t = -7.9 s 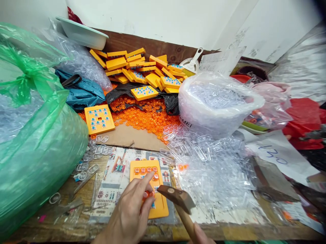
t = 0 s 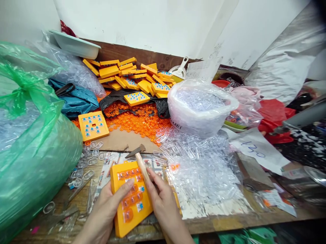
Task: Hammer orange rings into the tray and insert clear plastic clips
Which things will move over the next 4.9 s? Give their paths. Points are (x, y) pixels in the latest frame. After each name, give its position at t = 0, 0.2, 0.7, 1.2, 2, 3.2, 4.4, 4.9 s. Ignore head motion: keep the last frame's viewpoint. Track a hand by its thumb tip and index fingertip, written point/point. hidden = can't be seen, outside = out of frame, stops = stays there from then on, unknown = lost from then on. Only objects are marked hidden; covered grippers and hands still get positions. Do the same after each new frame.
wooden-handled hammer: (146, 176) (152, 207) stops
yellow plastic tray: (131, 195) (123, 198) (133, 201) (136, 205) (129, 200) (131, 181) (133, 187) (133, 188)
orange plastic ring: (128, 216) (114, 221) (122, 225) (125, 237) (115, 226) (124, 205) stops
long clear plastic clip: (129, 193) (127, 194) (122, 199) (120, 199) (117, 199) (122, 190) stops
long clear plastic clip: hidden hidden (155, 156) (135, 193) (128, 185) (128, 177) stops
long clear plastic clip: hidden hidden hidden hidden (157, 146) (147, 196) (143, 201) (143, 203)
left hand: (131, 179)/(132, 170) (128, 186)/(124, 175) (124, 179)/(130, 171) (133, 186)/(135, 172) (125, 177)/(128, 173) (146, 195)/(130, 179) (138, 197)/(128, 176) (140, 197)/(130, 178)
right hand: (148, 177)/(144, 168) (152, 170)/(147, 163) (160, 168)/(153, 157) (144, 192)/(140, 186) (153, 151)/(153, 151) (150, 196)/(152, 193) unknown

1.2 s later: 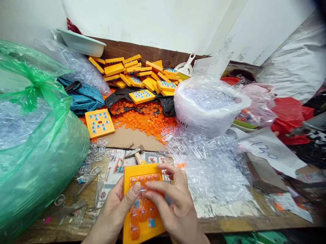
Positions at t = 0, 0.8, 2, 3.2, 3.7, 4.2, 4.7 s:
yellow plastic tray: (144, 202) (136, 197) (138, 178) (140, 184) stops
orange plastic ring: (134, 232) (123, 221) (132, 201) (131, 198) stops
long clear plastic clip: (128, 195) (125, 195) (130, 186) stops
long clear plastic clip: (143, 190) (135, 182) (136, 174) (137, 175) stops
long clear plastic clip: hidden (164, 145) (154, 194) (151, 199) (151, 200) stops
small clear plastic clip: hidden hidden hidden hidden (179, 151) (159, 195) (157, 184)
left hand: (141, 183)/(142, 169) (132, 173)/(134, 170) (154, 192)/(137, 177) (146, 194)/(134, 173) (148, 194)/(136, 175) (148, 196)/(134, 171) (150, 196)/(140, 175)
right hand: (151, 190)/(148, 184) (159, 149)/(160, 149) (158, 194)/(160, 191) unknown

